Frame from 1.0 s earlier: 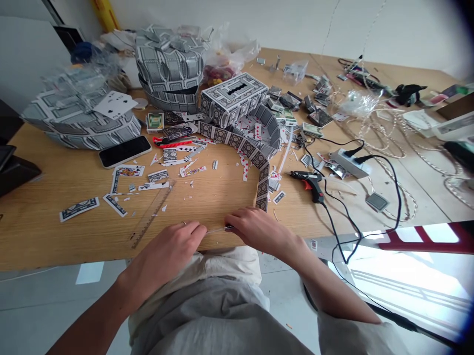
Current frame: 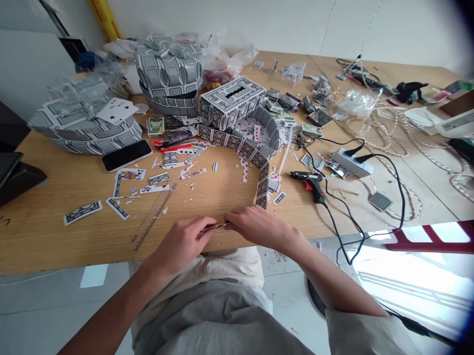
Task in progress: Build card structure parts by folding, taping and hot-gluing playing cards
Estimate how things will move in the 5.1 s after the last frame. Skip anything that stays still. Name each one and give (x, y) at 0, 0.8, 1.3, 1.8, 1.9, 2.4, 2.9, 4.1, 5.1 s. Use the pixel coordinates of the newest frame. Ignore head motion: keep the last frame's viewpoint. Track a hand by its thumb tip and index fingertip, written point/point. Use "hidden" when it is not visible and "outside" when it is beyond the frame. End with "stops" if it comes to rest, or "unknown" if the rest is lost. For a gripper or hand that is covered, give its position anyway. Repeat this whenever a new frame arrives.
long strip of joined playing cards: (244, 147) (244, 147) (244, 147) (244, 147) (244, 147) (249, 148) (227, 164) (220, 171) (218, 175)
short folded card strip: (218, 226) (218, 223) (220, 225) (232, 230) (232, 236) (236, 228) (229, 223) (244, 211) (238, 215)
left hand: (212, 227)/(216, 227) (217, 225)/(220, 225) (218, 227)/(222, 227) (218, 239)/(224, 218) (207, 184)/(209, 179) (205, 133)/(204, 134) (201, 237)/(205, 229) (219, 213)/(223, 199) (223, 215)/(224, 206)
right hand: (228, 227)/(231, 227) (228, 225)/(230, 225) (230, 227)/(231, 227) (243, 228)/(240, 233) (243, 231)/(240, 234) (242, 228)/(245, 233) (235, 221)/(239, 225) (245, 212)/(242, 207) (242, 214)/(245, 219)

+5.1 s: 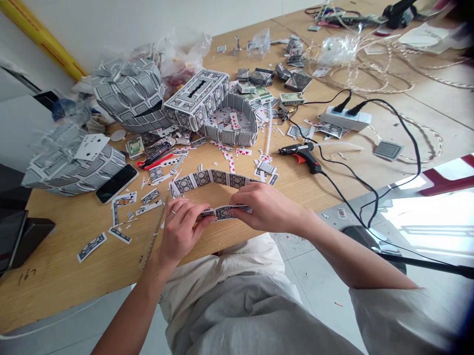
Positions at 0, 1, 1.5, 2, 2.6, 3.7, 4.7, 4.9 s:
long strip of joined playing cards: (200, 178) (200, 178) (195, 178) (191, 183) (189, 177) (180, 179) (190, 183) (191, 182)
short folded card strip: (227, 212) (219, 217) (216, 223) (220, 229) (221, 239) hidden hidden hidden
left hand: (212, 216)/(210, 208) (216, 222)/(214, 207) (208, 222)/(215, 216) (208, 228)/(209, 233) (213, 233)/(214, 240) (222, 235)/(231, 237) (171, 202)/(166, 216) (172, 202)/(169, 216)
right hand: (230, 210)/(235, 215) (225, 217)/(230, 217) (217, 229)/(223, 224) (227, 229)/(232, 231) (221, 233)/(231, 237) (230, 231)/(239, 237) (224, 224)/(239, 217) (226, 221)/(239, 218)

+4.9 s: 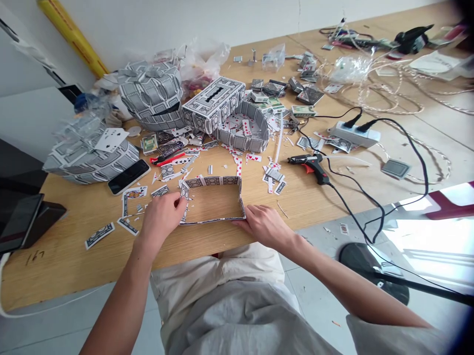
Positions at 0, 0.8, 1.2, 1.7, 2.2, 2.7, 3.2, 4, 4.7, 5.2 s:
left hand: (182, 199)/(178, 212) (182, 200)/(176, 213) (183, 200)/(177, 214) (173, 192)/(173, 176) (174, 186)/(175, 170) (155, 158)/(161, 173) (160, 169)/(157, 172) (168, 169)/(168, 178) (171, 170)/(170, 179) (171, 171)/(171, 179)
right hand: (232, 222)/(245, 221) (235, 221)/(249, 224) (236, 222)/(249, 226) (258, 178)/(242, 166) (237, 162)/(224, 162) (237, 135)/(231, 148) (231, 152)/(231, 147) (229, 154)/(229, 151) stops

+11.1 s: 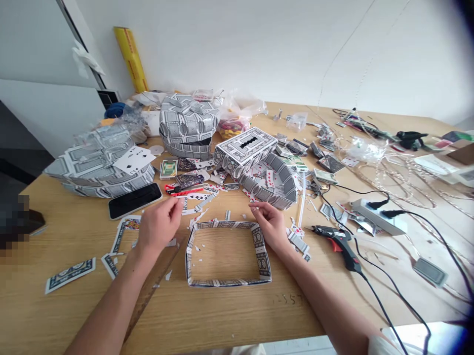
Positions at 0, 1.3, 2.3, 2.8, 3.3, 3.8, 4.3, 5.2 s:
two of spades playing card: (137, 160) (165, 158) (197, 203) (198, 205) (199, 206) (199, 207) (200, 210) (200, 213)
left hand: (182, 201)/(179, 211) (141, 167)/(141, 163) (185, 204)/(184, 204) (187, 205)/(186, 204) (187, 205)/(187, 205) stops

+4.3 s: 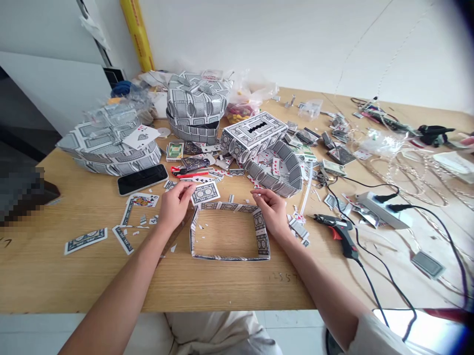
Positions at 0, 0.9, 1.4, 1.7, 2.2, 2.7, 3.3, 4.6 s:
two of spades playing card: (205, 192) (205, 195) (205, 194) (203, 188) (210, 210) (202, 195) (185, 191) (169, 264)
left hand: (194, 187)/(195, 187) (194, 187)/(196, 188) (199, 193)/(197, 189) (195, 188)/(193, 181) (206, 204)/(199, 199) (196, 191)/(195, 187) (187, 187)/(185, 179) (136, 238)/(155, 257)
right hand: (253, 194)/(250, 195) (253, 194)/(251, 195) (254, 194)/(251, 195) (254, 194)/(250, 195) (253, 194)/(250, 195) (256, 191)/(253, 191) (246, 268)/(239, 265) (186, 264)/(179, 252)

